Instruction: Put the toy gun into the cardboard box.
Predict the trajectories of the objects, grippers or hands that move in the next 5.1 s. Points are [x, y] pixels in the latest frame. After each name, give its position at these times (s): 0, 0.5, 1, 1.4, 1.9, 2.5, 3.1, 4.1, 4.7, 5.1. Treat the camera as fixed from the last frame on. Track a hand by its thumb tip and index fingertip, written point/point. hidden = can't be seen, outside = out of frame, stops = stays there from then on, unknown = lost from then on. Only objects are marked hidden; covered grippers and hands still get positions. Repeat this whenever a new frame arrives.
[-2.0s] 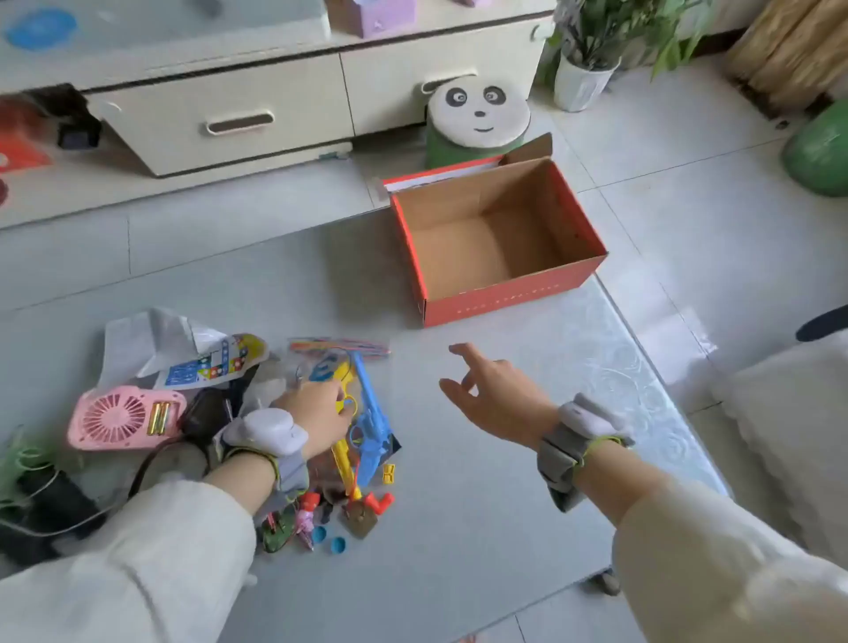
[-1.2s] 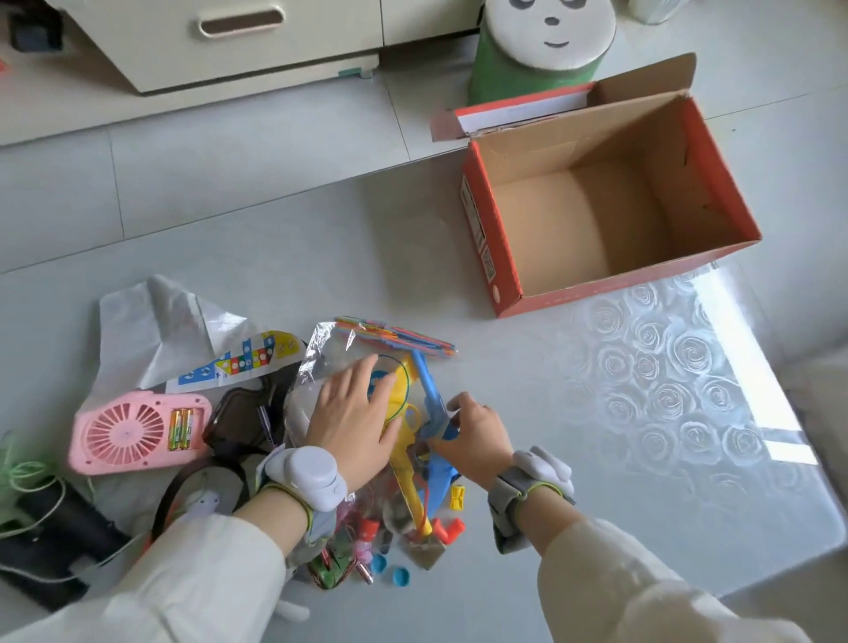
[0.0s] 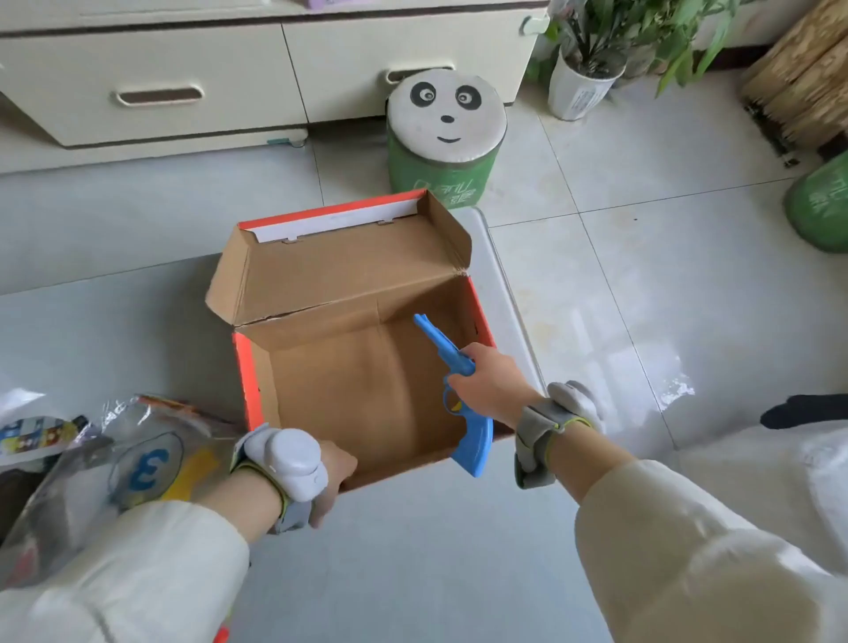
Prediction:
yellow toy revolver: [189, 477] [189, 477] [189, 477] [189, 477] [189, 477] [189, 477] [189, 477] [189, 477] [188, 502] [183, 499]
clear plastic bag with a blue 3: [132, 477] [132, 477] [132, 477] [132, 477] [132, 477] [132, 477] [145, 476] [112, 450] [194, 367] [140, 365]
left hand: [327, 513]/[334, 477] [469, 432]/[462, 430] [457, 419]/[447, 402] [456, 425]/[446, 404] [416, 411]/[417, 399] [127, 488]/[134, 473] outside/[129, 550] [96, 572]/[126, 474] [136, 364]/[133, 368] [97, 436]/[164, 401]
right hand: [451, 371]/[454, 354] [448, 371]/[458, 359] [496, 366]/[497, 350] [498, 375]/[498, 363] [474, 364]/[479, 336] [208, 460]/[217, 444] [184, 567]/[168, 570] [138, 561]/[134, 550] [163, 531]/[212, 498] [147, 545]/[172, 497]

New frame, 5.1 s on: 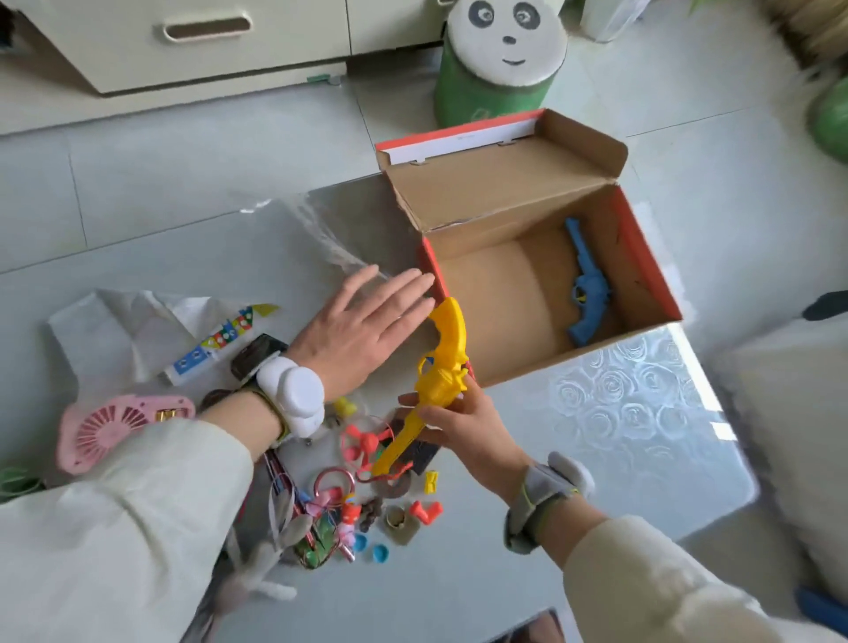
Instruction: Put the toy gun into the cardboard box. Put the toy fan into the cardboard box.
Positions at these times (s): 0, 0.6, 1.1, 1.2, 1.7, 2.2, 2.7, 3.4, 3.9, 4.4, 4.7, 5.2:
yellow toy revolver: [439, 375] [527, 302] [638, 276] [639, 273] [585, 259] [551, 268] stops
pink toy fan: [122, 427] [122, 427] [122, 427] [122, 427] [122, 427] [122, 427] [122, 427] [122, 427] [122, 427] [122, 427] [139, 422] [61, 454]
red cord loop: hidden [447, 414] [429, 413] [440, 410] [457, 426] stops
left hand: [386, 319]/[420, 291] [474, 396]/[476, 403] [467, 427]/[451, 412] [488, 418]/[461, 388] [586, 266]/[569, 271] [550, 287]/[557, 279] [558, 293]/[531, 252] [491, 338]/[490, 334] [253, 476]/[255, 486] [117, 506]/[80, 496] [141, 433]/[83, 431] [48, 446]/outside
right hand: [419, 413]/[420, 377] [497, 320]/[496, 311] [605, 283]/[603, 279] [610, 280]/[611, 282] [575, 270]/[595, 260] [658, 253]/[647, 239] [649, 290]/[646, 231] [552, 314]/[536, 271] [329, 438]/[327, 438] [224, 467]/[230, 466] [245, 471]/[252, 472] [224, 475]/[226, 470]

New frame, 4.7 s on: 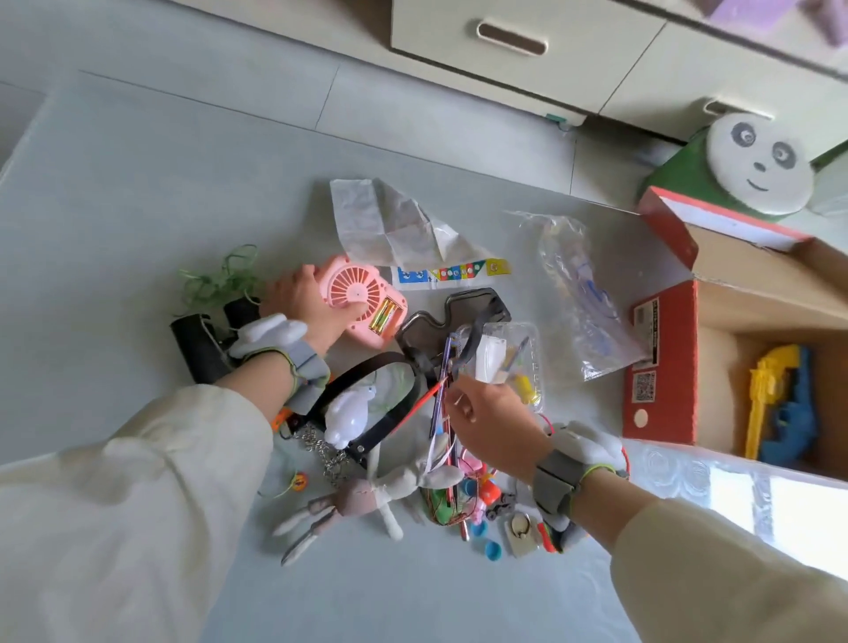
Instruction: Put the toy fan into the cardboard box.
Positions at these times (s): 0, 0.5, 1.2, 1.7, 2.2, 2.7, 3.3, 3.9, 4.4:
pink toy fan: [363, 301] [354, 285] [773, 347] [705, 397] [687, 422] [695, 415] [693, 421] [688, 429] [714, 425]
left hand: [373, 310]/[320, 281] [360, 272]/[316, 257] [811, 313]/[761, 312] [684, 416]/[659, 390] [690, 420]/[652, 379] [697, 427]/[674, 405] [687, 427]/[678, 411] [690, 433]/[650, 393] [597, 410]/[574, 426]
right hand: [453, 394]/[450, 399] [461, 385]/[455, 382] [802, 406]/[827, 309] [728, 443]/[730, 368] [708, 438]/[696, 391] [708, 442]/[717, 384] [704, 457]/[704, 397] [728, 442]/[712, 410] [674, 399]/[665, 370]

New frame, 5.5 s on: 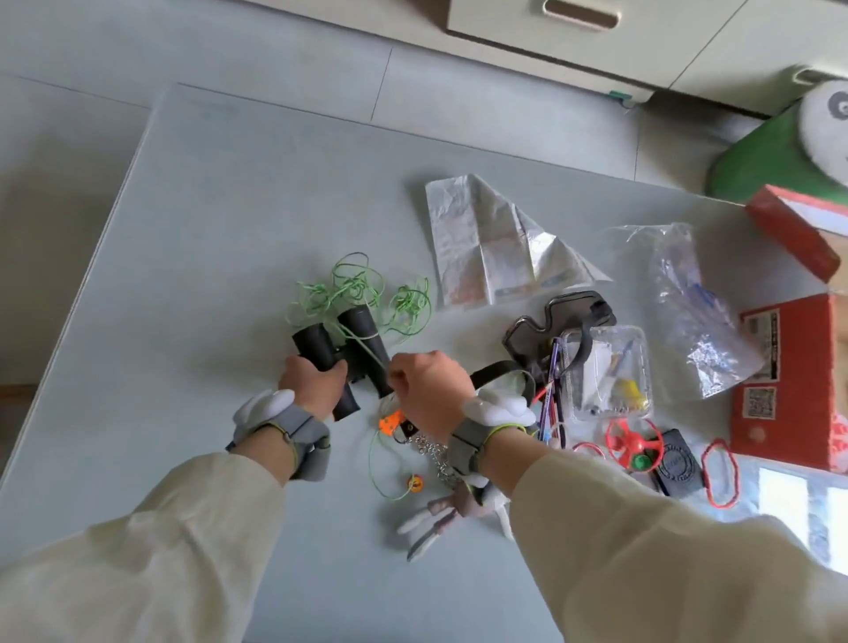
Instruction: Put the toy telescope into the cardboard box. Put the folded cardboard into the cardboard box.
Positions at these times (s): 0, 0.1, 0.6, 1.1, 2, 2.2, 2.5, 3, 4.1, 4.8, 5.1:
black toy binoculars: [344, 361] [346, 361] [392, 373] outside [838, 358] [820, 353] [812, 350] [828, 368] stops
folded board game sheet: [497, 247] [497, 247] [497, 247] [497, 247] [497, 247] [497, 247] [497, 247] [497, 247] [497, 247] [503, 261] [609, 189]
left hand: [344, 362]/[314, 367] [340, 364]/[317, 372] [382, 366]/[391, 394] outside [790, 379]/[758, 332] [792, 376]/[757, 329] [796, 375]/[760, 329] [814, 397]/[769, 390] [504, 384]/[492, 398] [454, 320]/[452, 325] [682, 153]/[626, 144]
right hand: [400, 366]/[394, 371] [417, 352]/[412, 359] [450, 393]/[439, 274] outside [847, 372]/[835, 372] [826, 369]/[816, 370] [814, 366]/[812, 370] [840, 402]/[826, 381] [617, 368]/[601, 371] [574, 252]/[551, 237] outside

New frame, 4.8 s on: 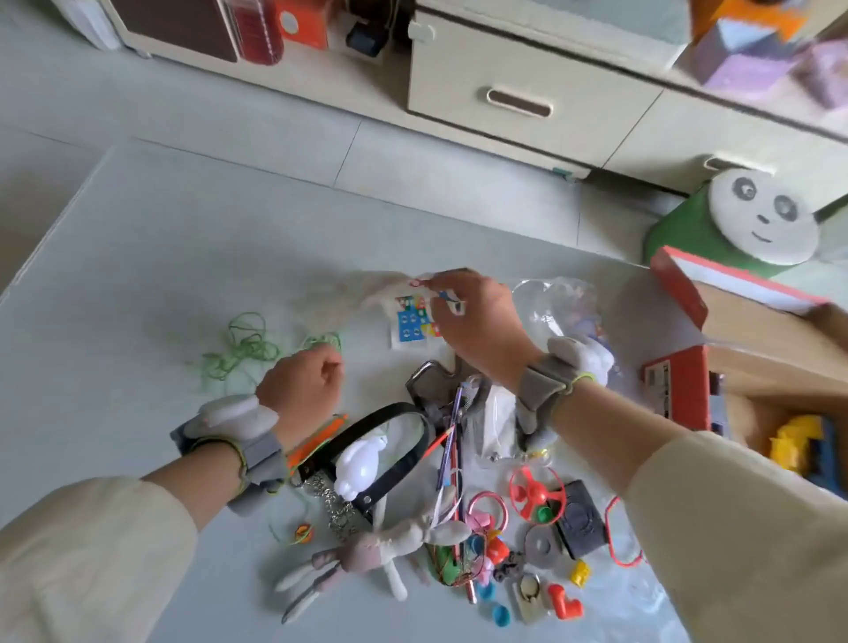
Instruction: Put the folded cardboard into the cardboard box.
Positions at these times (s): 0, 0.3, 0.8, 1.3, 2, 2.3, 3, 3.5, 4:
folded board game sheet: [398, 310] [442, 245] outside outside outside outside hidden outside outside
left hand: [338, 363]/[339, 368] [452, 214]/[434, 207] outside unknown
right hand: [441, 301]/[423, 288] [588, 226]/[586, 204] outside unknown

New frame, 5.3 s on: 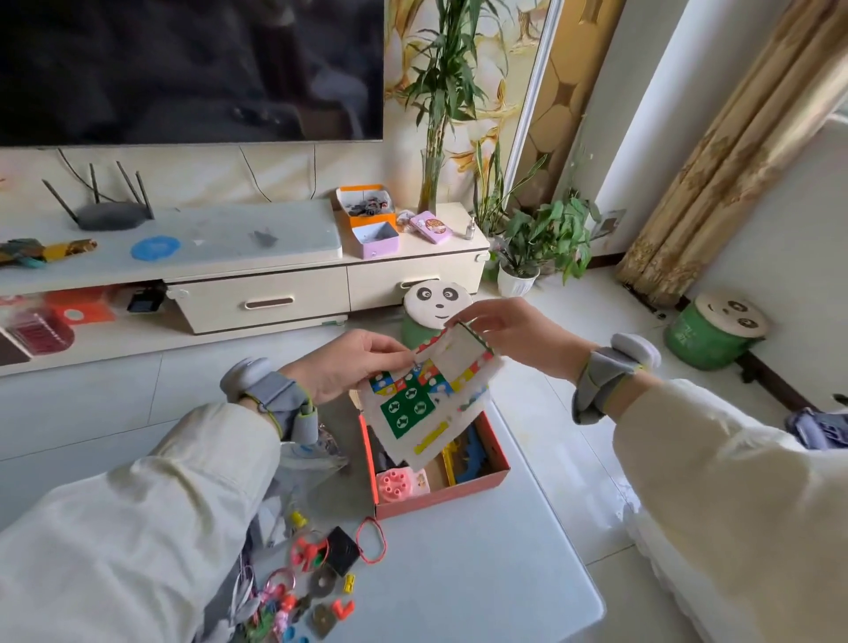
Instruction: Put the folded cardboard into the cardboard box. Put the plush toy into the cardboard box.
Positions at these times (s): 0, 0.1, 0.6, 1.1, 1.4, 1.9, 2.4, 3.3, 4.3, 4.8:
folded board game sheet: [427, 394] [428, 392] [418, 401] [421, 376] [437, 380] [471, 377] [457, 407] [415, 428] stops
left hand: [415, 359]/[420, 366] [413, 358]/[416, 363] [405, 363]/[405, 368] [396, 342]/[398, 352] [416, 348]/[420, 345] [450, 353]/[438, 341] [417, 418]/[413, 410] [410, 455]/[402, 447] [379, 449]/[376, 458] [226, 531]/[227, 535]
right hand: [479, 339]/[452, 329] [467, 329]/[446, 325] [456, 331]/[447, 331] [442, 337]/[455, 328] [452, 334]/[453, 312] [460, 358]/[468, 352] [463, 409]/[465, 403] [422, 426]/[428, 415] [414, 437]/[402, 429] [298, 486]/[290, 477]

